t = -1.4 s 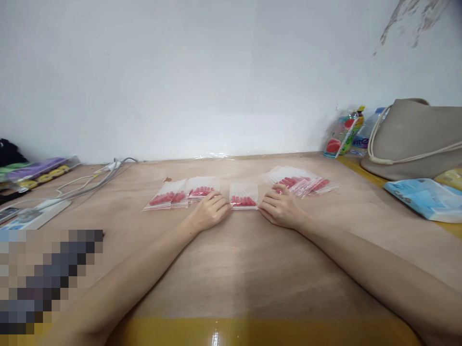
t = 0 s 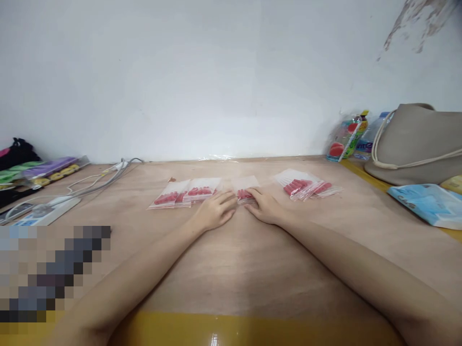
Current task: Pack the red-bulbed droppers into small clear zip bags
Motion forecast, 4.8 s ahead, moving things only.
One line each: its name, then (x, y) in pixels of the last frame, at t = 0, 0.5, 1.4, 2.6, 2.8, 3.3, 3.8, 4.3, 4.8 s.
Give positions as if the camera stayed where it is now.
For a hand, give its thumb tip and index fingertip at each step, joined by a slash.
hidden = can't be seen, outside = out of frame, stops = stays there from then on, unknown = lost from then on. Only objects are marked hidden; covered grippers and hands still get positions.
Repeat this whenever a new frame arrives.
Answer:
clear zip bag of red droppers: (246, 190) (243, 192) (245, 195) (244, 193) (244, 194) (246, 195) (258, 190) (246, 192) (222, 190)
clear zip bag of red droppers: (293, 184) (293, 184) (293, 184) (293, 184) (293, 184) (293, 184) (293, 184) (288, 182) (264, 188)
left hand: (231, 207)/(236, 198) (237, 205)/(238, 205) (234, 207)/(237, 207) (251, 206)/(252, 207) (253, 207)/(254, 207) (246, 207)/(248, 207) (222, 210)/(226, 207) (245, 198)/(249, 197) (221, 196)/(222, 193)
right hand: (249, 204)/(244, 191) (264, 201)/(259, 200) (264, 205)/(261, 206) (258, 205)/(258, 207) (258, 206)/(258, 209) (261, 206)/(261, 211) (273, 200)/(272, 203) (275, 195)/(276, 189) (257, 205)/(257, 195)

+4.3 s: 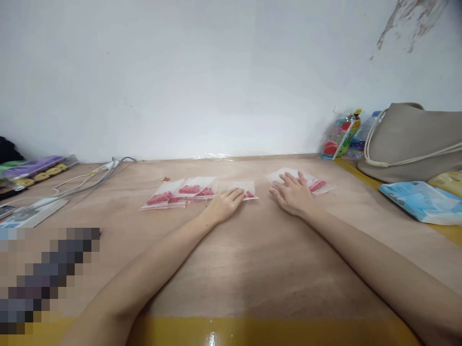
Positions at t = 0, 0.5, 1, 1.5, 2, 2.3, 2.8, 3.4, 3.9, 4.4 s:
clear zip bag of red droppers: (242, 191) (217, 190) (211, 188) stops
clear zip bag of red droppers: (283, 181) (260, 187) (248, 192) (247, 192) (246, 194) (247, 194) (245, 192) (245, 194) (243, 194) (248, 193)
left hand: (240, 198)/(245, 196) (216, 196)/(217, 193) (226, 207)/(227, 198) (239, 205)/(235, 207) (243, 211)/(245, 208) (241, 210)/(244, 209) (255, 204)/(254, 206) (247, 204)/(248, 204) (231, 203)/(228, 207) (246, 205)/(253, 197)
right hand: (271, 194)/(271, 188) (253, 205)/(252, 194) (255, 209)/(252, 194) (265, 202)/(263, 203) (266, 201)/(264, 205) (266, 201)/(268, 207) (260, 204)/(259, 207) (261, 205)/(257, 208) (262, 204)/(259, 209) (277, 192)/(282, 185)

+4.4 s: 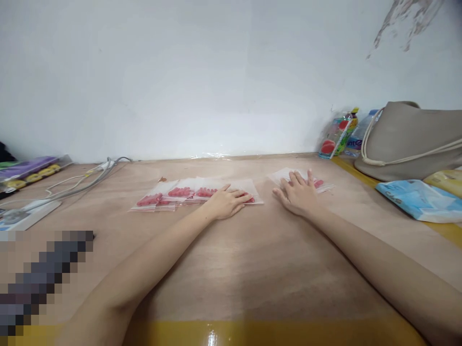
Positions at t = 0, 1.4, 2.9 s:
clear zip bag of red droppers: (245, 192) (208, 190) (208, 190)
clear zip bag of red droppers: (287, 181) (247, 190) (246, 192)
left hand: (244, 204)/(251, 196) (244, 205)/(250, 200) (238, 203)/(236, 204)
right hand: (275, 192)/(280, 184) (265, 204)/(256, 194) (262, 198)/(261, 200)

